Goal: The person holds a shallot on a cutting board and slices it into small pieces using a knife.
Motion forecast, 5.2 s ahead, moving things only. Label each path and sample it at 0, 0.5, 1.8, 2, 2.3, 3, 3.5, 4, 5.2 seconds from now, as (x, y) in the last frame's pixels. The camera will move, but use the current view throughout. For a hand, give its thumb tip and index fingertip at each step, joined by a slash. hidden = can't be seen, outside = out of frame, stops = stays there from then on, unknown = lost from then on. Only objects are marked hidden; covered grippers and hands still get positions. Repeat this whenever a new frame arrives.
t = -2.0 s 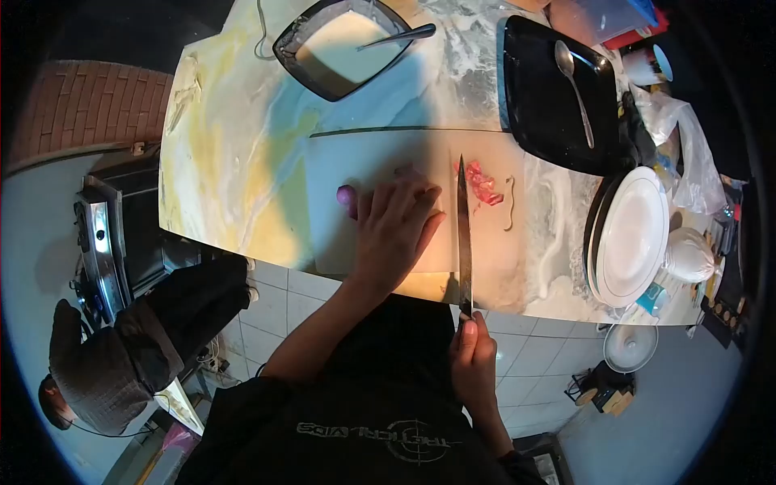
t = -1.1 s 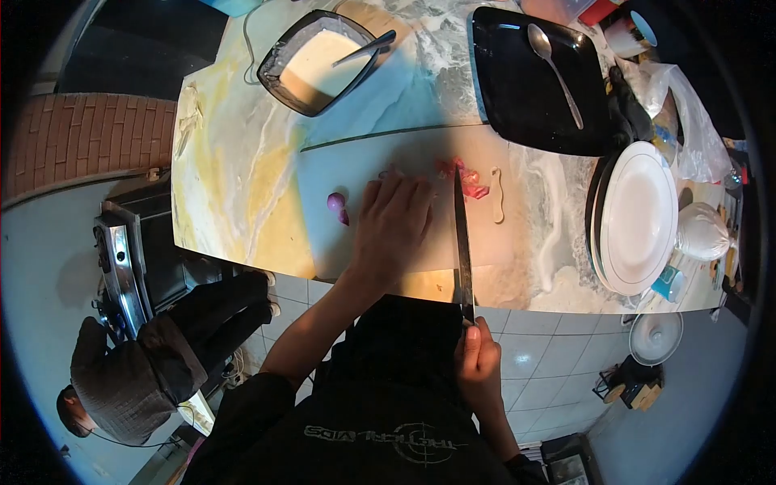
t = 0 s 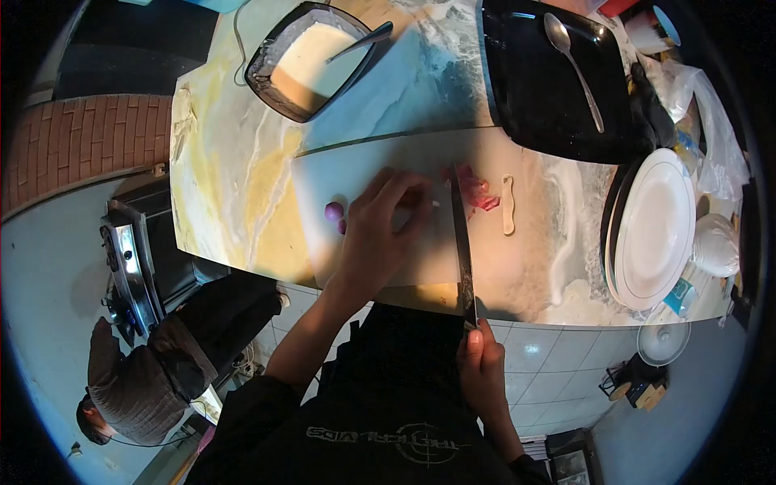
long kitchen knife: (463, 258) (460, 252) (447, 246) (447, 246) (447, 247) (444, 244) (442, 238) (436, 251) (447, 262)
small pale shallot slice: (434, 204) (425, 215) (415, 210) (412, 211) (412, 208) (412, 208) (412, 208) (412, 208) (394, 209)
left hand: (427, 209)/(428, 187) (407, 202)/(413, 186) (416, 253)/(415, 216) (410, 251)/(406, 215) (416, 254)/(419, 220) (405, 249)/(401, 220) (415, 252)/(418, 221) (413, 251)/(405, 227) (380, 227)/(378, 211)
right hand: (473, 328)/(462, 337) (471, 326)/(465, 325) (453, 315)/(455, 319) (453, 316)/(454, 320) (451, 317)/(452, 320) (447, 314)/(450, 313) (449, 307)/(444, 314) (444, 318)/(442, 312) (460, 341)/(456, 340)

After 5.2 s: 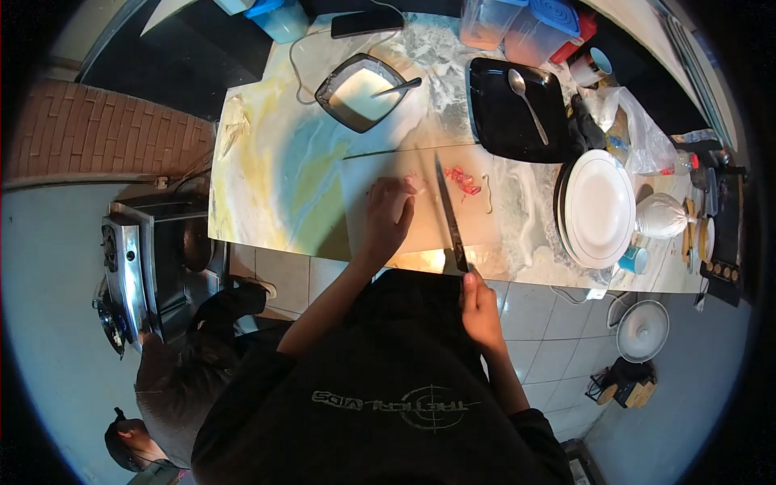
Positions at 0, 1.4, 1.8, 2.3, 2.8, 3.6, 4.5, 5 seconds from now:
left hand: (410, 200)/(411, 188) (428, 223)/(433, 200) stops

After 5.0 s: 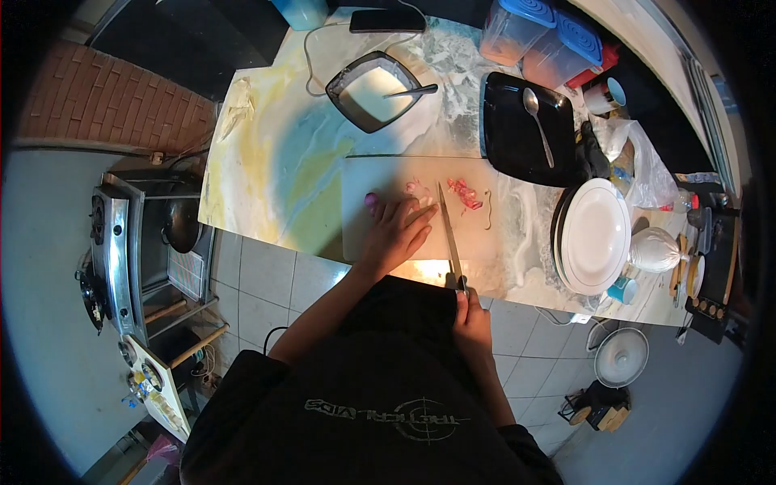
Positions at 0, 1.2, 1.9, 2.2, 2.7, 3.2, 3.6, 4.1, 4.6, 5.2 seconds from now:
long kitchen knife: (451, 244) (450, 245) (450, 243) (453, 242) (451, 259) (448, 253) (462, 258) (446, 233) (456, 231) (417, 244)
left hand: (428, 230)/(437, 208) (429, 230)/(438, 207) (425, 227)/(424, 206) (432, 223)/(430, 205) (436, 201)/(431, 188) (392, 186)/(402, 179) (372, 196)/(387, 196) (341, 260)/(353, 270) (385, 215)/(371, 199) (376, 213)/(377, 205)
right hand: (463, 293)/(462, 295) (460, 294)/(462, 294) (462, 292)/(464, 288) (467, 286)/(460, 302) (466, 303)/(461, 320) (470, 291)/(461, 319) (486, 297)/(484, 317) (475, 273)/(481, 273) (482, 276)/(484, 274) (428, 294)/(428, 299)

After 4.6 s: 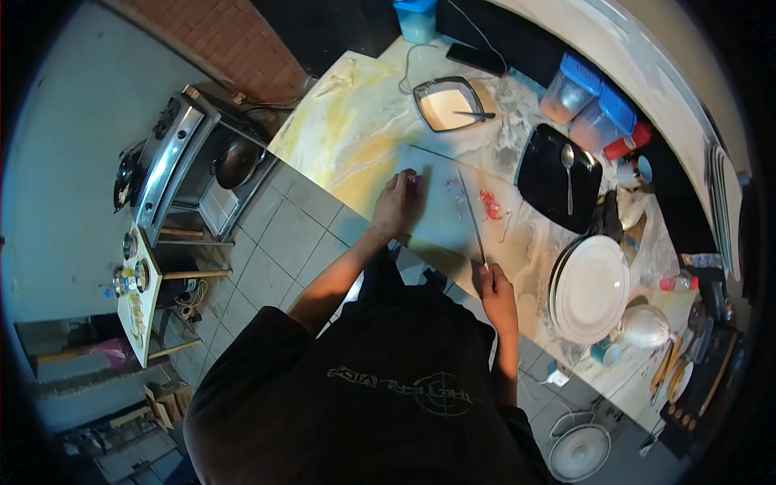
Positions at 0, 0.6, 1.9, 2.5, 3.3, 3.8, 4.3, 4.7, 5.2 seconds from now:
long kitchen knife: (474, 226) (439, 232) (439, 235) (437, 220) stops
purple shallot wedge: (411, 186) (410, 184) (431, 204) stops
left hand: (423, 195)/(418, 178) (417, 189)/(420, 184) (431, 211)/(430, 201) stops
right hand: (483, 269)/(485, 273) (433, 272)/(431, 281) (435, 275)/(436, 280) (432, 258)/(435, 262) (432, 260)/(436, 266) (431, 262)/(438, 264) (431, 262)/(438, 264) (432, 262)/(438, 264) (432, 256)/(439, 255)

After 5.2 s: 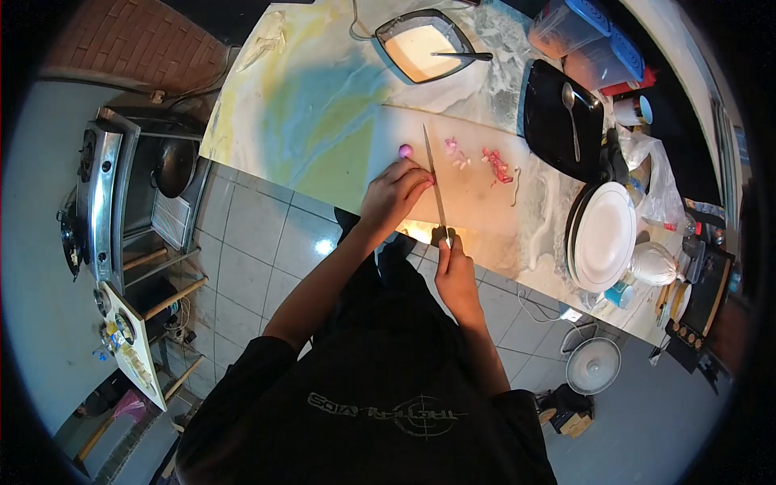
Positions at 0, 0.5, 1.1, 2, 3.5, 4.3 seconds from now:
long kitchen knife: (438, 193) (436, 198) (460, 243) (459, 235) (452, 211) (447, 211)
right hand: (443, 242)/(447, 236) (443, 251)/(451, 241) (467, 296)/(469, 302) (467, 288)/(468, 295) (462, 261)/(458, 267) (454, 261)/(452, 264)

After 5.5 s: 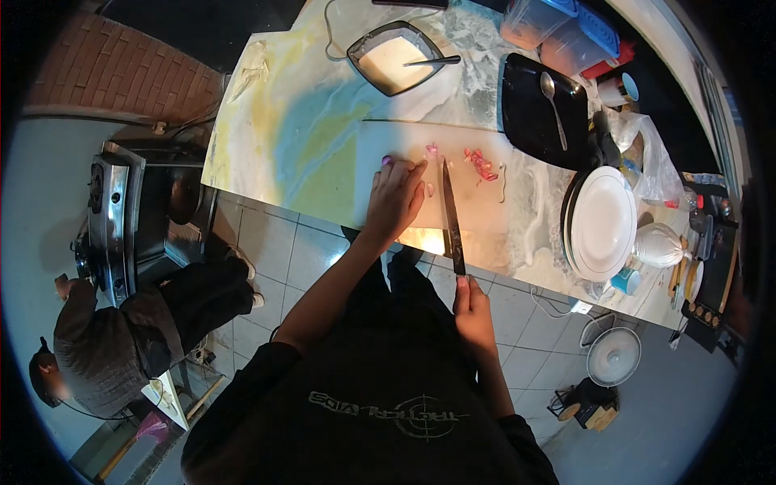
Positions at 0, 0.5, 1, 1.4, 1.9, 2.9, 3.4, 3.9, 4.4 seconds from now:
long kitchen knife: (453, 226) (442, 228) (442, 228) (443, 227) (444, 226) (455, 251) (449, 247) (454, 239) (450, 236)
left hand: (422, 186)/(426, 167) (424, 208)/(427, 194) (424, 206)/(428, 190) (422, 205)/(424, 190) (427, 196)/(423, 182) (428, 190)/(427, 184) (427, 178)/(426, 166) (420, 196)/(428, 185) (420, 206)/(431, 189)
right hand: (461, 279)/(457, 286) (451, 279)/(450, 287) (452, 279)/(452, 285) (458, 273)/(458, 281) (459, 272)/(458, 280) (473, 298)/(471, 307) (467, 297)/(468, 306) (471, 287)/(473, 294) (467, 284)/(468, 290)

